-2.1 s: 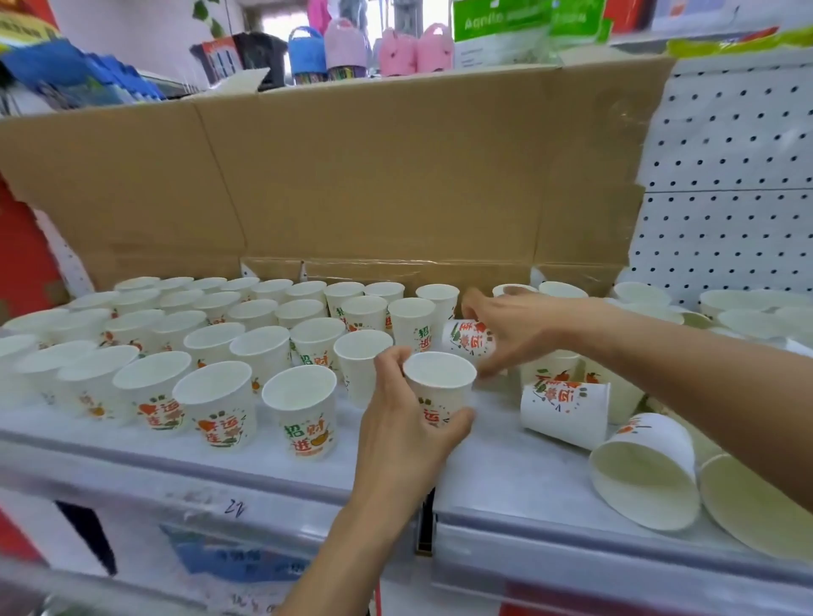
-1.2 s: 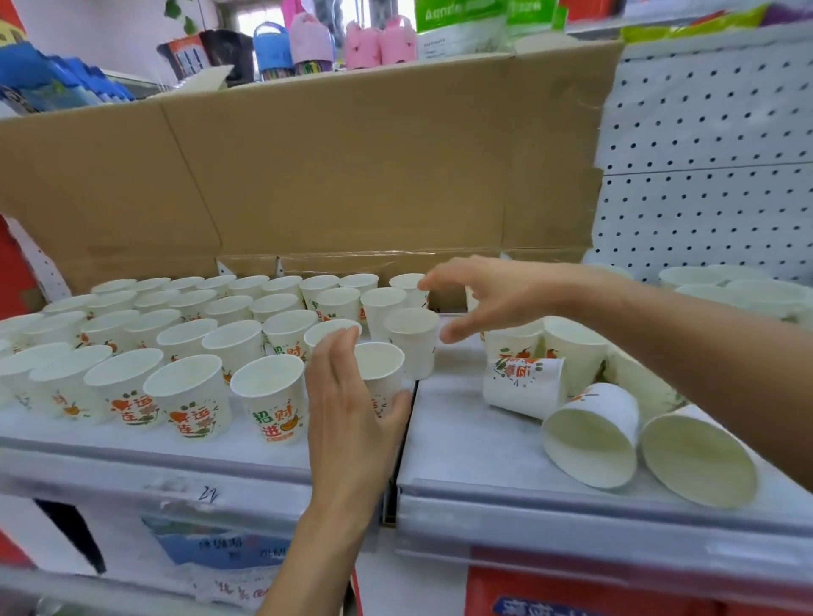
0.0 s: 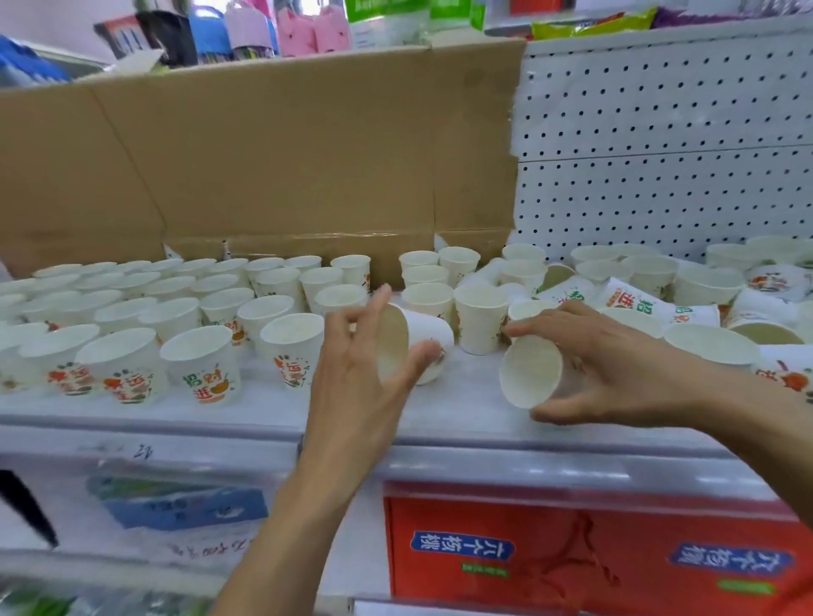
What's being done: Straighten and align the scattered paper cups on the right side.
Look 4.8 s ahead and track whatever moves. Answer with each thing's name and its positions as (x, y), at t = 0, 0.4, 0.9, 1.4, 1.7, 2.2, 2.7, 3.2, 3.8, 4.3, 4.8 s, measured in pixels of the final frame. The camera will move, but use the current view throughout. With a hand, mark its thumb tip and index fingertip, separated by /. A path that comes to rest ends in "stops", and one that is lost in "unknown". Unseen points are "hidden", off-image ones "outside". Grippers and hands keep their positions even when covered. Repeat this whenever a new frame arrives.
white printed paper cup: (413, 343) (289, 357) (303, 337) stops
white printed paper cup: (536, 371) (381, 377) (430, 364) (467, 362) (459, 359) (401, 369) stops
white printed paper cup: (427, 345) (427, 345) (427, 345) (368, 343) (376, 359) (337, 382) (334, 365) stops
white printed paper cup: (428, 302) (428, 302) (428, 302) (428, 302) (428, 302) (428, 302) (429, 307) (401, 315) (392, 328) stops
white printed paper cup: (481, 316) (481, 316) (481, 316) (481, 316) (481, 316) (481, 316) (465, 315) (446, 345) (469, 365) stops
left hand: (437, 345)/(389, 278) (302, 360)/(287, 300) (282, 359)/(288, 311) (337, 322)/(333, 327) (387, 293)/(377, 313) (362, 343)/(381, 322) (411, 307)/(424, 301) (388, 324)/(391, 326) (402, 286)/(401, 290) (401, 277)/(393, 280) (421, 262)/(422, 262)
right hand: (528, 415)/(495, 328) (353, 375)/(367, 304) (398, 366)/(419, 307) (438, 367)/(457, 303) (433, 368)/(453, 300) (381, 384)/(396, 311) (461, 300)/(458, 287) (441, 347)/(442, 343) (447, 293)/(468, 270) (441, 291)/(430, 289) (461, 254)/(451, 261)

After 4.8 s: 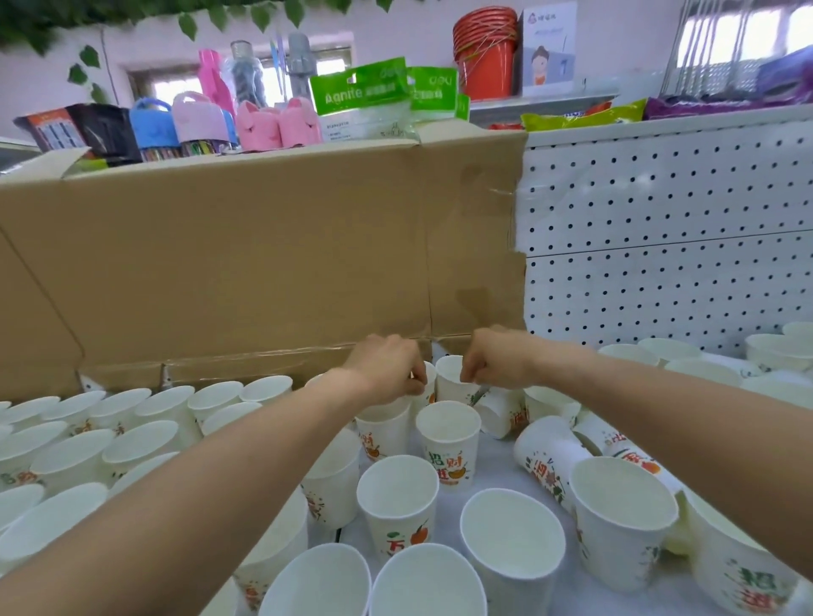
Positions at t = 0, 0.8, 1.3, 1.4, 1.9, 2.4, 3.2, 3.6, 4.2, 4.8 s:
white printed paper cup: (512, 549) (516, 547) (496, 536) (492, 534) (470, 523) stops
white printed paper cup: (621, 521) (622, 542) outside outside outside outside stops
white printed paper cup: (743, 565) (743, 565) (743, 565) (743, 565) (763, 580) outside stops
white printed paper cup: hidden hidden hidden hidden (609, 491) (609, 491) (566, 472) (572, 511) (566, 506) (566, 506)
white printed paper cup: hidden hidden hidden hidden hidden (755, 525) (668, 483) (710, 524) stops
left hand: (422, 383)/(422, 381) (568, 589)/(560, 495) (615, 522)/(597, 444) (721, 605)/(668, 462) (712, 608)/(662, 525) (667, 440)/(612, 392) (574, 442)/(586, 416) (592, 480)/(592, 465) (522, 380)/(518, 365) (530, 386)/(516, 388)
right hand: (473, 372)/(460, 380) (625, 577)/(553, 447) (624, 568)/(588, 451) (707, 539)/(665, 435) (749, 596)/(689, 472) (768, 489)/(694, 434) (629, 414)/(614, 421) (631, 451)/(629, 447) (586, 402)/(589, 403) (596, 402)/(597, 405)

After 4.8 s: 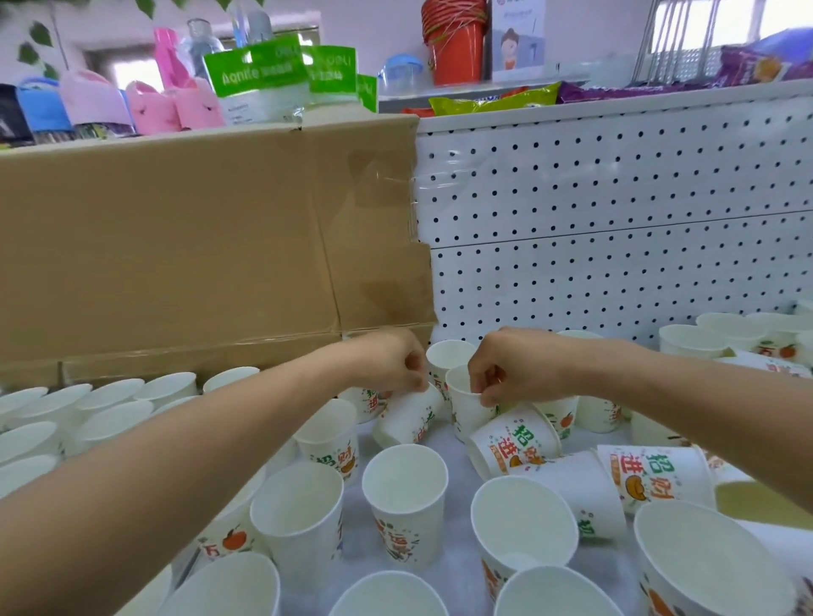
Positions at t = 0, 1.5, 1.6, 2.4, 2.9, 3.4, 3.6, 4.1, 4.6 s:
white printed paper cup: (409, 414) hidden hidden (449, 396) (441, 395) (437, 389) (428, 392) hidden hidden
white printed paper cup: (514, 442) (513, 433) (514, 434) (469, 448) (452, 453) stops
white printed paper cup: (582, 493) (582, 493) (582, 498) (589, 511) (591, 502) stops
white printed paper cup: hidden hidden hidden (505, 394) (505, 394) (499, 387) (493, 383) (502, 395) hidden
left hand: (425, 382)/(413, 383) (555, 447)/(527, 375) (553, 450)/(527, 372) (473, 458)/(455, 451) (438, 391)/(442, 380) (453, 396)/(449, 392) (444, 392)/(436, 395) (514, 367)/(522, 359) (536, 410)/(553, 407)
right hand: (482, 398)/(483, 401) (596, 473)/(549, 449) (578, 471)/(551, 455) (554, 447)/(551, 456) (542, 391)/(555, 408) (491, 361)/(507, 350) (491, 346)/(509, 345) (569, 344)/(565, 344) (688, 475)/(632, 444)

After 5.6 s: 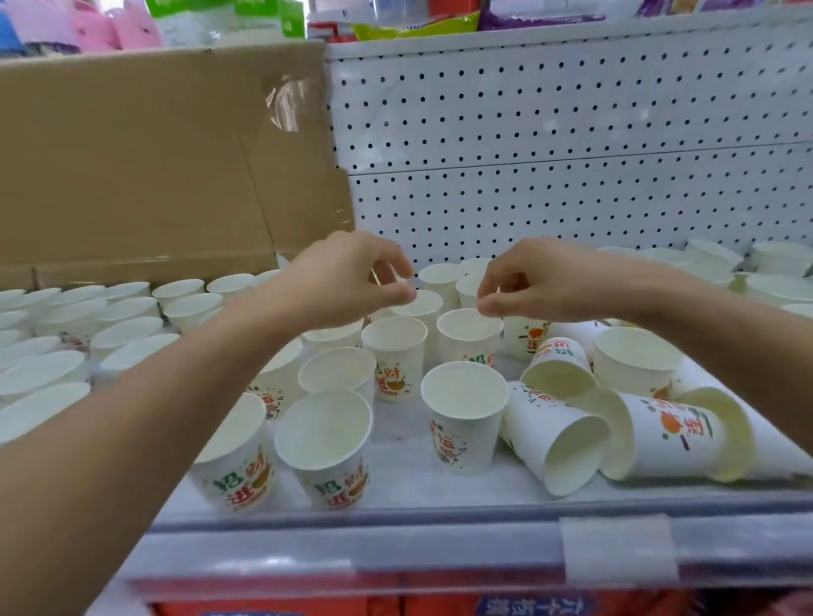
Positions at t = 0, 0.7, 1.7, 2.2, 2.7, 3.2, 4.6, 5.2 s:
white printed paper cup: (554, 438) (554, 438) (505, 426) (494, 450) (495, 454) (495, 454) (495, 454) hidden
white printed paper cup: (654, 434) hidden (611, 415) (563, 443) (569, 440) (569, 440) (569, 440) hidden
white printed paper cup: (558, 368) (569, 359) (563, 383) (563, 383) (545, 368) (544, 352) hidden hidden
white printed paper cup: hidden hidden hidden (692, 364) (665, 381) (649, 381) (625, 359) (625, 359)
white printed paper cup: hidden hidden outside outside outside outside (803, 410) (709, 448)
left hand: (419, 292)/(414, 279) (467, 424)/(504, 364) (549, 459)/(493, 365) (556, 476)/(505, 381) (541, 351)/(545, 337) (564, 302)/(566, 285) (764, 423)/(746, 354) (793, 456)/(735, 400)
right hand: (474, 306)/(482, 308) (566, 393)/(554, 396) (576, 467)/(565, 356) (568, 439)/(557, 335) (643, 363)/(641, 357) (657, 367)/(633, 340) outside outside/(785, 356)

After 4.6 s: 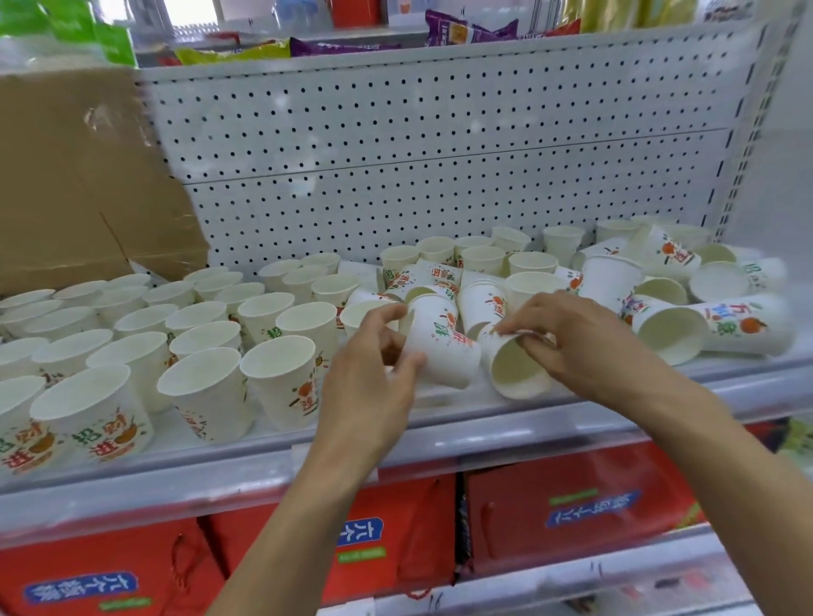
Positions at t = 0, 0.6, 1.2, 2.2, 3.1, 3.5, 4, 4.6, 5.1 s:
white printed paper cup: (441, 340) (373, 373) (366, 380) (366, 380) (366, 380) (366, 380) (366, 380) hidden hidden
white printed paper cup: (517, 362) (500, 354) (501, 343) stops
white printed paper cup: hidden hidden hidden (391, 313) (371, 304) (371, 304) (371, 304) hidden hidden
white printed paper cup: hidden hidden hidden (421, 291) (445, 291) (445, 291) (445, 291) (445, 291) hidden
white printed paper cup: hidden hidden (354, 268) (354, 268) (354, 268) (360, 267) (364, 270) (330, 250) (278, 229)
white printed paper cup: hidden hidden hidden (398, 274) (398, 274) (391, 276) (388, 278) (408, 291) (408, 291)
white printed paper cup: hidden hidden hidden (395, 259) (395, 259) (395, 259) (395, 259) (395, 259) (364, 290)
left hand: (419, 353)/(410, 305) (394, 368)/(395, 338) (402, 312)/(382, 284) (382, 293)/(370, 271) (359, 239)/(367, 239) (370, 276)/(375, 267) (372, 282)/(369, 272) (316, 224)/(324, 224) (253, 212)/(263, 211)
right hand: (520, 335)/(494, 328) (498, 310)/(470, 307) (417, 324)/(416, 284) (409, 295)/(412, 276) (424, 256)/(428, 264) (392, 294)/(408, 268) (395, 275)/(406, 271) (373, 253)/(388, 257) (330, 296)/(338, 265)

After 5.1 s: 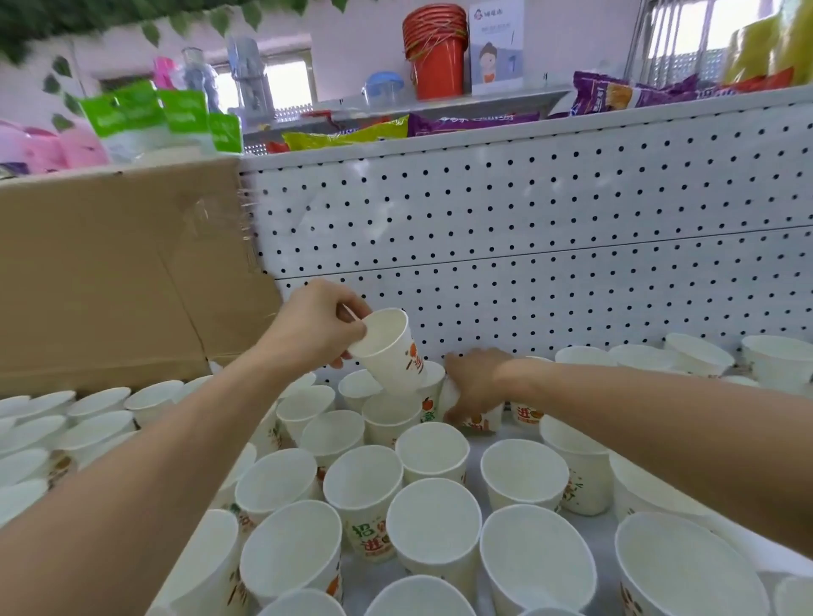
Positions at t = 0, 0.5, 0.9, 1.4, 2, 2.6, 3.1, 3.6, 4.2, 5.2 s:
white printed paper cup: (387, 349) (437, 374) (452, 411) hidden hidden hidden hidden hidden hidden hidden
white printed paper cup: (476, 409) (489, 366) (539, 386) hidden hidden hidden hidden hidden hidden hidden
white printed paper cup: hidden hidden hidden (616, 421) (581, 384) (597, 464) (564, 453) hidden hidden hidden
white printed paper cup: hidden hidden hidden (712, 442) (684, 430) (698, 438) (698, 438) (698, 438) (698, 438) hidden
white printed paper cup: (752, 516) (752, 516) (752, 516) (752, 516) (752, 516) (752, 516) (747, 515) (742, 387) (596, 364) (802, 489)
white printed paper cup: hidden hidden hidden hidden hidden hidden hidden (750, 368) (764, 385) outside
left hand: (357, 324)/(369, 322) (409, 343)/(421, 338) (438, 374)/(443, 366) (602, 388)/(564, 403) (571, 364)/(583, 344) (609, 449)/(606, 436) (559, 444)/(563, 437) (809, 414)/(688, 317) (645, 351)/(585, 304) outside/(762, 418)
right hand: (442, 428)/(447, 378) (472, 378)/(483, 350) (518, 369)/(510, 357) (690, 419)/(647, 424) (671, 408)/(677, 415) (720, 438)/(689, 425) (719, 464)/(755, 480) (729, 360)/(747, 377) (767, 336)/(796, 364) outside/(811, 442)

